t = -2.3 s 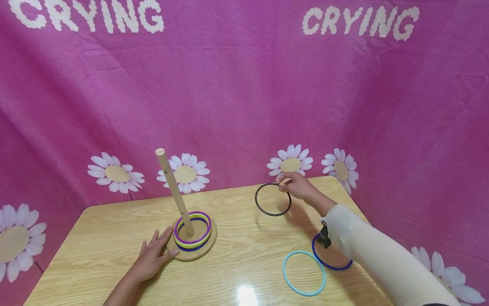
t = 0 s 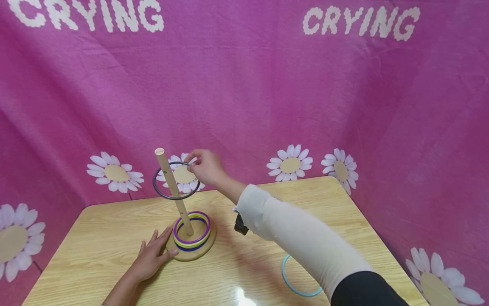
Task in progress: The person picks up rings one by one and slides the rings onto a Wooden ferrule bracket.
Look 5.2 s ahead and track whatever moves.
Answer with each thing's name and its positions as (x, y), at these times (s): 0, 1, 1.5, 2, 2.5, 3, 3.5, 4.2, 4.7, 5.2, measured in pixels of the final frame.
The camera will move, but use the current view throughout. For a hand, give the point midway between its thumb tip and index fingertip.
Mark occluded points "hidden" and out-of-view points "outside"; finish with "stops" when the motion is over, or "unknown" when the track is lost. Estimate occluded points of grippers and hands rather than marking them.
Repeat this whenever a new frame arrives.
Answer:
black plastic ring: (176, 180) (190, 222) (192, 225) stops
right hand: (192, 165) (205, 205) (207, 208) (208, 211) (210, 209) (217, 208) (232, 215) (271, 237) (288, 250) (289, 248)

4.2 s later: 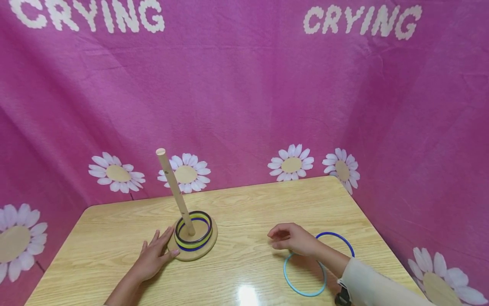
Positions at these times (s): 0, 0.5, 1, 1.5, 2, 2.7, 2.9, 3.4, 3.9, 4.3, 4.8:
light blue plastic ring: (305, 274) (305, 274) (296, 271) (288, 267) (282, 259) (264, 228) (254, 219) (229, 196) (202, 173) (182, 159) (178, 166)
right hand: (272, 237) (289, 250) (291, 248) (289, 245) (287, 238) (273, 212) (265, 204) (243, 182) (218, 158) (203, 146) (199, 155)

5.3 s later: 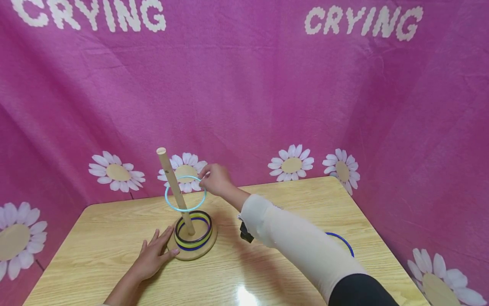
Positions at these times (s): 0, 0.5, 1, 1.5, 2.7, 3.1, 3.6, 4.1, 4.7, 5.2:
light blue plastic ring: (186, 194) (190, 216) (193, 224) stops
dark blue plastic ring: (334, 252) (334, 252) (334, 252) (334, 252) (334, 252) (334, 252) (334, 252) (334, 252) (328, 253) (322, 252)
right hand: (206, 181) (210, 203) (213, 211) (213, 210) (256, 217) (279, 218) (309, 225) (316, 233) stops

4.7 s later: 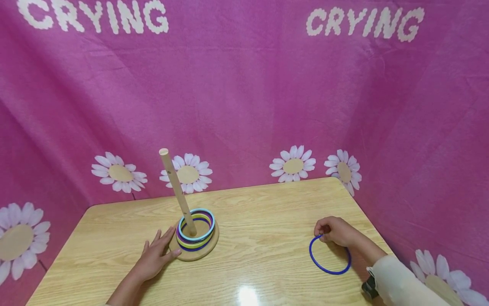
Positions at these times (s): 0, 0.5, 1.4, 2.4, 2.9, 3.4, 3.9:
dark blue plastic ring: (330, 254) (323, 253) (297, 235) (241, 185) (209, 162) (181, 151) (182, 173)
right hand: (318, 235) (317, 233) (302, 221) (256, 176) (229, 157) (206, 146) (203, 162)

